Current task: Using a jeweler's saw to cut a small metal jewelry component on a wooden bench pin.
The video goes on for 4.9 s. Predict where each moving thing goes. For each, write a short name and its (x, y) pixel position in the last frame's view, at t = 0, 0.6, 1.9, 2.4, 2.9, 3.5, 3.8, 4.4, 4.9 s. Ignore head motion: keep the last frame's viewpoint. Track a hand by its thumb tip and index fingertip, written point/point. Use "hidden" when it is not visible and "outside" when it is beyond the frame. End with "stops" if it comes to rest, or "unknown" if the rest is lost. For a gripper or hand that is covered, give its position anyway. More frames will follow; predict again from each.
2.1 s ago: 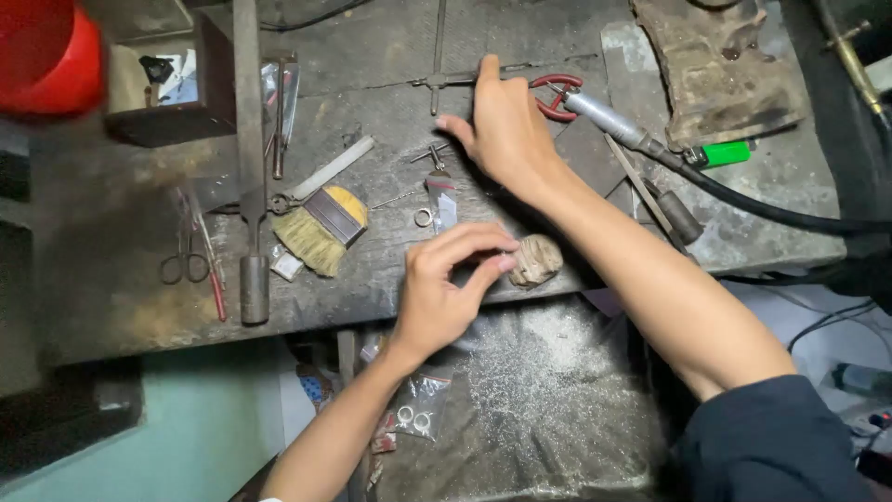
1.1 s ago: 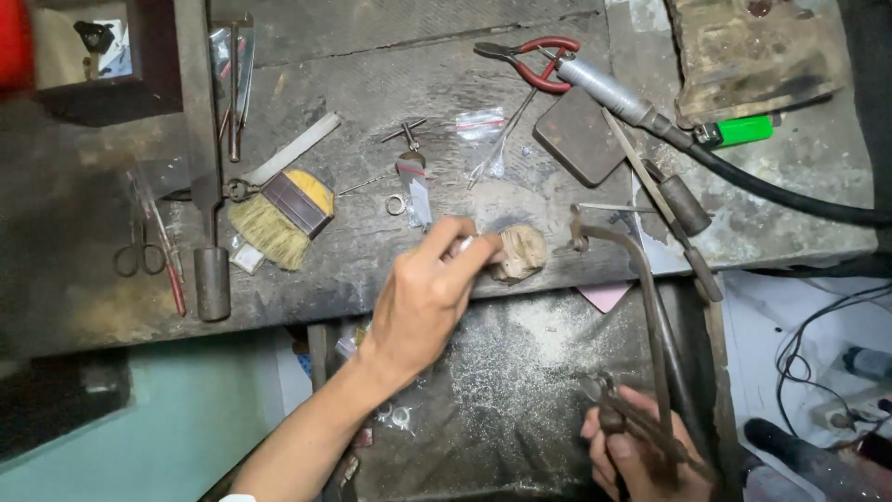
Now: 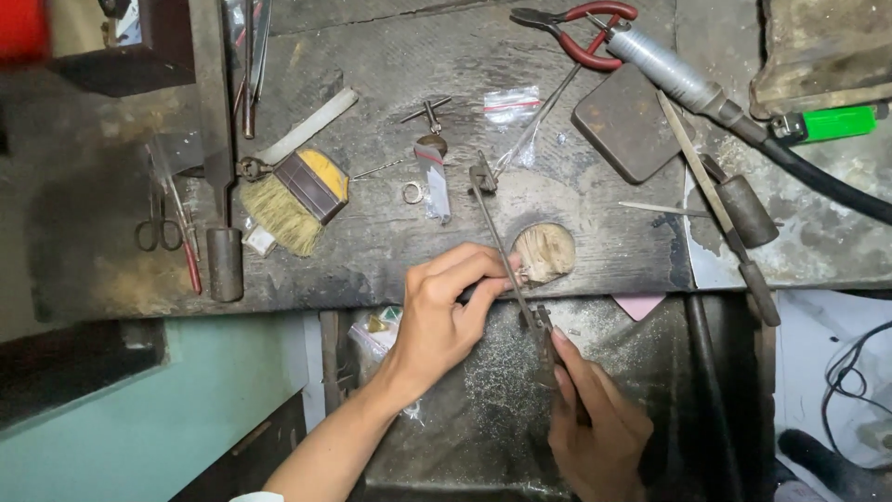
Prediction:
jeweler's saw: (519, 293) (516, 288) (553, 281) (580, 315) (587, 279) (582, 270) (585, 271) (555, 282) (566, 300)
left hand: (508, 270)/(506, 285) (507, 270)/(501, 282) (514, 276)/(518, 268) stops
right hand: (560, 373)/(556, 338) (556, 363)/(551, 333) (571, 362)/(563, 332) (589, 401)/(599, 395) (572, 355)/(568, 327) (566, 347)/(557, 324) (566, 351)/(560, 324) (560, 350)/(561, 376) (578, 379)/(577, 364)

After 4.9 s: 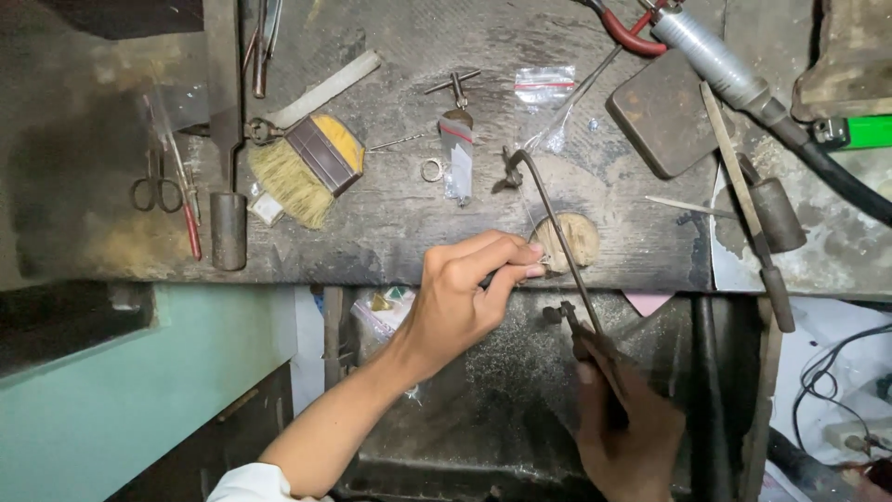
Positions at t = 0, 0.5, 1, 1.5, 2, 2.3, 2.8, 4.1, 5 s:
jeweler's saw: (581, 290) (581, 290) (607, 279) (557, 275) (533, 280) (534, 277) (534, 277) (529, 282) (515, 282)
left hand: (536, 265)/(541, 253) (537, 264)/(542, 255) (544, 274)/(539, 264) (546, 279)/(538, 267) (531, 271)/(530, 275) (533, 272)/(530, 276) (531, 273)/(529, 274) (537, 271)/(546, 274) (545, 277)/(540, 249)
right hand: (586, 370)/(584, 354) (587, 366)/(584, 342) (605, 368)/(602, 350) (583, 366)/(583, 315) (574, 349)/(572, 315) (578, 348)/(574, 315) (576, 347)/(574, 315) (582, 355)/(580, 322) (579, 350)/(576, 322)

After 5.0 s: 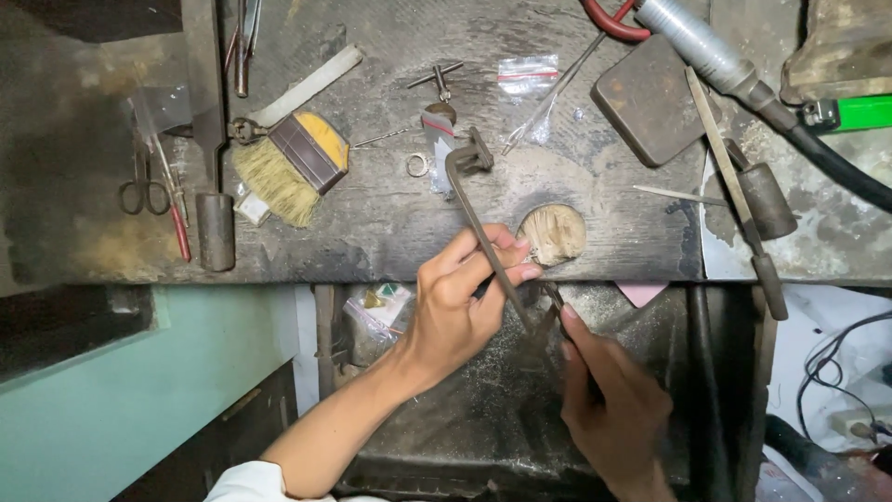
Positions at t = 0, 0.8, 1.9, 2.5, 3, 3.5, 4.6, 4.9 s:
jeweler's saw: (503, 279) (544, 290) (539, 292) (486, 282) (495, 279) (549, 279) (571, 290) (591, 291)
left hand: (533, 273)/(527, 245) (526, 269)/(523, 268) (525, 266)/(532, 269) stops
right hand: (568, 346)/(564, 318) (593, 384)/(579, 341) (590, 373)/(586, 333) (566, 342)/(561, 316) (567, 349)/(563, 321) (572, 351)/(574, 312) (590, 377)/(588, 401) (603, 384)/(604, 359)

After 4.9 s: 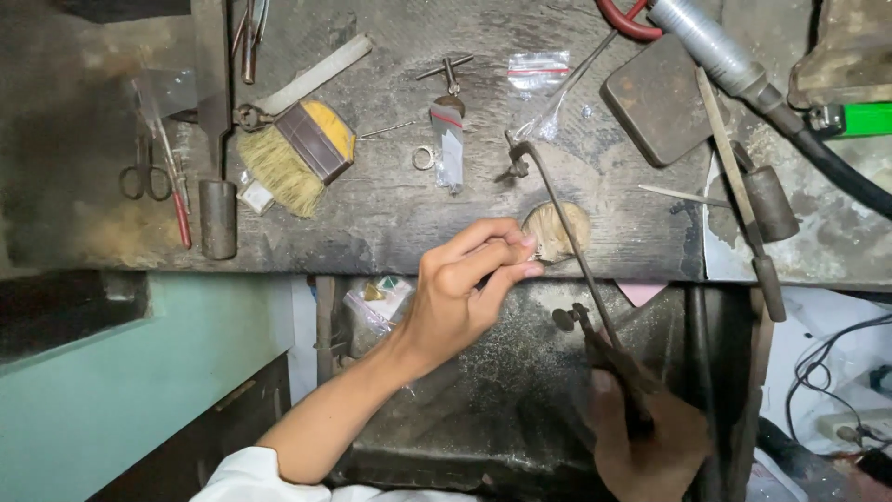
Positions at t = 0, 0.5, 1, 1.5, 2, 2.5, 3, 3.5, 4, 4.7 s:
jeweler's saw: (592, 287) (620, 274) (540, 279) (523, 274) (522, 273) (529, 272) (545, 292) (506, 278) (492, 284) (501, 277)
left hand: (534, 266)/(534, 257) (542, 268)/(528, 233) (524, 257)/(524, 247) (522, 253)/(509, 272) (521, 254)/(534, 254) (519, 252)/(520, 263) (524, 253)/(524, 258) (511, 255)/(529, 245) (534, 259)/(524, 260) (536, 265)/(531, 249)
right hand: (602, 380)/(603, 355) (615, 366)/(617, 334) (580, 357)/(583, 323) (569, 345)/(575, 317) (566, 347)/(573, 317) (569, 348)/(571, 315) (576, 371)/(580, 343) (572, 345)/(572, 320) (566, 353)/(572, 332) (566, 346)/(571, 321)

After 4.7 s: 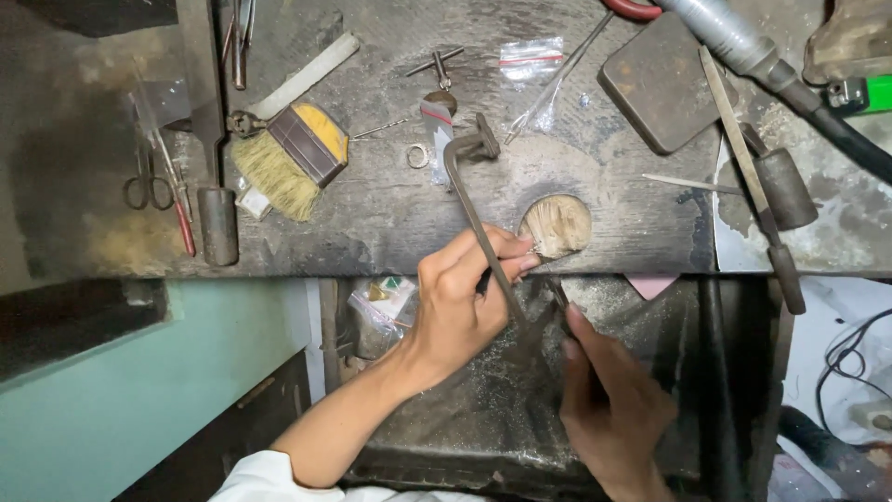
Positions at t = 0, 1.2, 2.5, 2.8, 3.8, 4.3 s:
jeweler's saw: (499, 276) (577, 283) (570, 264) (572, 264) (600, 281) (539, 272)
left hand: (533, 263)/(527, 247) (523, 254)/(525, 259) (522, 254)/(524, 254) (522, 253)/(524, 255) (536, 259)/(518, 264) (526, 265)/(525, 254)
right hand: (567, 344)/(572, 319) (586, 366)/(593, 331) (579, 339)/(570, 327) (581, 339)/(576, 336) (609, 372)/(615, 345) (586, 355)/(586, 319)

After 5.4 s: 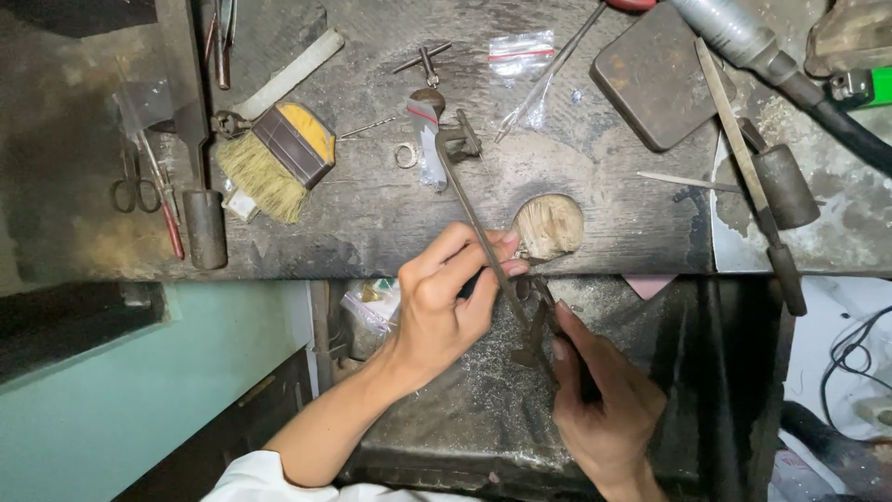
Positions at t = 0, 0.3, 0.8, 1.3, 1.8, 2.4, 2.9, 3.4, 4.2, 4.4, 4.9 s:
jeweler's saw: (499, 273) (489, 276) (517, 306) (507, 268) (532, 295) (543, 282) (474, 278) (492, 285) (489, 288) (481, 275) (550, 291)
left hand: (499, 253)/(509, 259) (507, 261)/(513, 240) (495, 254)/(513, 236) (502, 253)/(523, 259) (506, 253)/(506, 268) (515, 256)/(517, 256) (522, 269)/(515, 245) (519, 269)/(515, 246) (517, 267)/(513, 248) (519, 270)/(513, 250) (514, 261)/(511, 261)
right hand: (564, 341)/(565, 315) (559, 349)/(566, 320) (583, 374)/(587, 356) (561, 342)/(568, 314) (583, 374)/(588, 350) (582, 366)/(576, 322) (565, 347)/(563, 318) (578, 356)/(579, 331) (569, 360)/(578, 334) (559, 349)/(565, 320) (596, 379)/(590, 337)

